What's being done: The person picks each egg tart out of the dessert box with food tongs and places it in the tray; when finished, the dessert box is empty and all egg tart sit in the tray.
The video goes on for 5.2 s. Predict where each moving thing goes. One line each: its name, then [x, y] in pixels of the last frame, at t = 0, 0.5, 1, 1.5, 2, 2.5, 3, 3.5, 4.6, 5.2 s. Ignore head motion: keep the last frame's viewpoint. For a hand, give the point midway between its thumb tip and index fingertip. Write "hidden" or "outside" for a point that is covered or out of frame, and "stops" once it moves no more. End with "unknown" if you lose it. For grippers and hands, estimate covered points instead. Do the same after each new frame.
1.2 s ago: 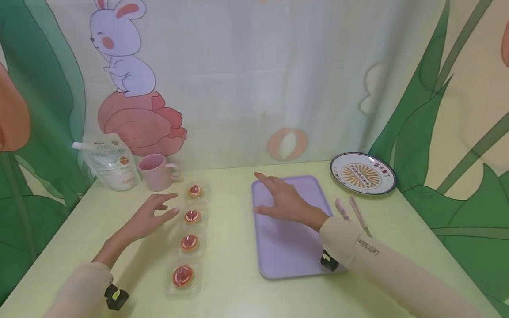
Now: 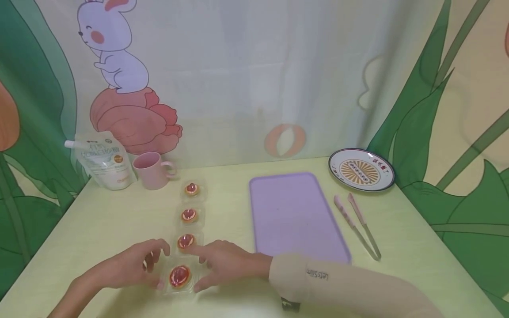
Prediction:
egg tart in clear plastic box base: [180, 278] [179, 279] [179, 280] [180, 275] [189, 248] [196, 230] [203, 226] [203, 224] [195, 226] [180, 255]
clear domed plastic lid: [180, 276] [179, 277] [179, 277] [180, 272] [189, 244] [196, 227] [203, 222] [202, 220] [204, 205] [215, 228]
left hand: [174, 261] [177, 267] [178, 267] [180, 264] [191, 239] [200, 222] [205, 216] [205, 216] [194, 218] [180, 244]
right hand: [194, 262] [192, 267] [191, 271] [191, 265] [201, 242] [205, 222] [204, 218] [200, 219] [202, 204] [210, 224]

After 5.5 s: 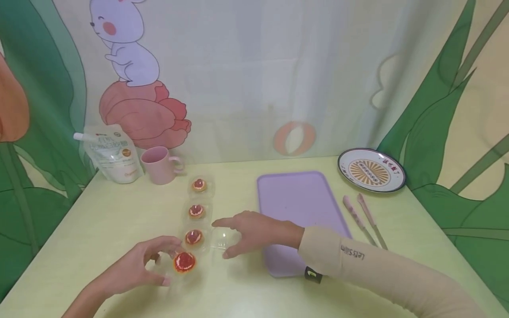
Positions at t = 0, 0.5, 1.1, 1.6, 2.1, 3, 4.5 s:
egg tart in clear plastic box base: [185, 262] [182, 273] [181, 278] [178, 285] [186, 278] stops
clear domed plastic lid: [224, 239] [225, 256] [230, 263] [231, 264] [232, 265] [234, 270] [234, 270]
left hand: [185, 250] [183, 262] [180, 269] [180, 271] [187, 271] [177, 246] [193, 231]
right hand: [221, 234] [226, 250] [231, 256] [233, 256] [235, 258] [227, 245] [203, 232]

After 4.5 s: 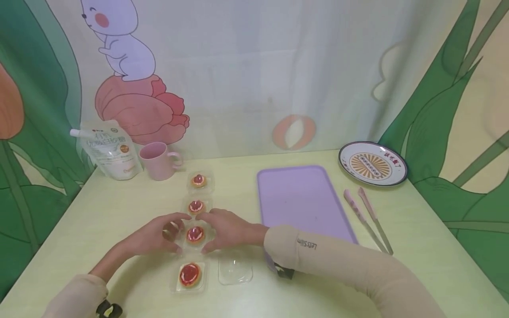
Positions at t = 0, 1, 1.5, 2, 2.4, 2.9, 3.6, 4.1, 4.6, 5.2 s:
egg tart in clear plastic box base: [196, 236] [203, 208] [205, 210] [205, 217] [196, 219] [176, 233] [177, 240] [184, 239] [191, 236] [194, 235]
clear domed plastic lid: [196, 233] [204, 204] [205, 205] [207, 202] [215, 192] [225, 210] [230, 224] [230, 228] stops
left hand: [193, 227] [209, 199] [210, 201] [211, 203] [201, 208] [182, 221] [175, 232] [183, 231] [190, 228] [184, 219]
right hand: [203, 228] [207, 204] [204, 204] [208, 202] [216, 193] [222, 207] [229, 219] [233, 224] [233, 222] [231, 212]

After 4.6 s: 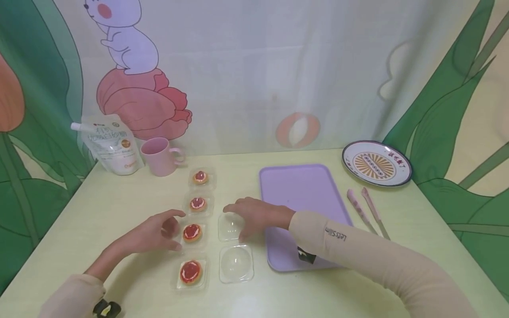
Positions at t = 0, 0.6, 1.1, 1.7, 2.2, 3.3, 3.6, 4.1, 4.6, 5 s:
egg tart in clear plastic box base: [198, 204] [198, 204] [198, 204] [198, 205] [196, 200] [198, 181] [199, 180] [206, 184] [206, 186] [208, 188]
clear domed plastic lid: [198, 202] [198, 202] [198, 202] [198, 202] [196, 197] [198, 179] [200, 178] [206, 180] stops
left hand: [191, 225] [186, 216] [190, 200] [194, 199] [194, 197] [201, 177] [203, 176] [208, 179] [210, 181] [211, 184]
right hand: [234, 220] [233, 209] [215, 196] [209, 198] [207, 195] [211, 179] [211, 178] [208, 181] [206, 185] [205, 187]

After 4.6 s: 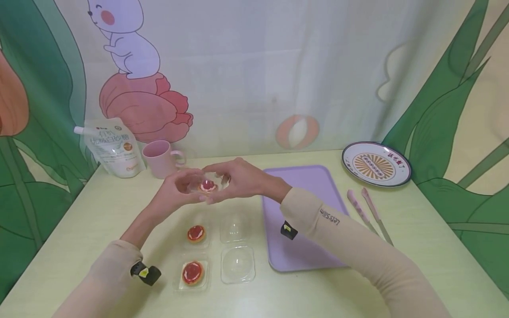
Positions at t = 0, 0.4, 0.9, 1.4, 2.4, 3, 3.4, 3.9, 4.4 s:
egg tart in clear plastic box base: [208, 187] [209, 189] [205, 195] [181, 198] [183, 207] [189, 206] [193, 208] [193, 208] [198, 208]
clear domed plastic lid: [208, 183] [210, 184] [210, 180] [228, 177] [233, 195] stops
left hand: [211, 182] [212, 185] [208, 184] [187, 188] [189, 201] [189, 200] [192, 199] [191, 197] [193, 193]
right hand: [207, 186] [206, 188] [208, 180] [227, 175] [235, 193] stops

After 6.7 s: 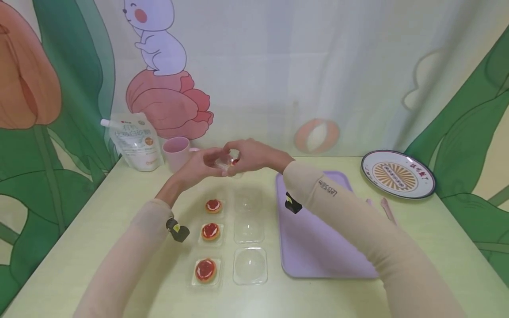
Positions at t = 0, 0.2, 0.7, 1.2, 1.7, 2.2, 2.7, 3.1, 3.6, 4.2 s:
egg tart in clear plastic box base: [231, 163] [231, 163] [232, 168] [233, 171] [235, 173] [235, 174] [215, 168] [211, 175] [208, 179] [215, 179]
clear domed plastic lid: [231, 159] [230, 159] [230, 160] [230, 162] [231, 163] [231, 162] [252, 161] [250, 168] [249, 175] [247, 175]
left hand: [231, 161] [231, 160] [227, 159] [231, 163] [231, 165] [228, 165] [213, 166] [210, 172] [211, 172] [217, 174]
right hand: [227, 165] [226, 165] [222, 163] [226, 167] [226, 168] [226, 165] [246, 161] [247, 168] [248, 174] [248, 173]

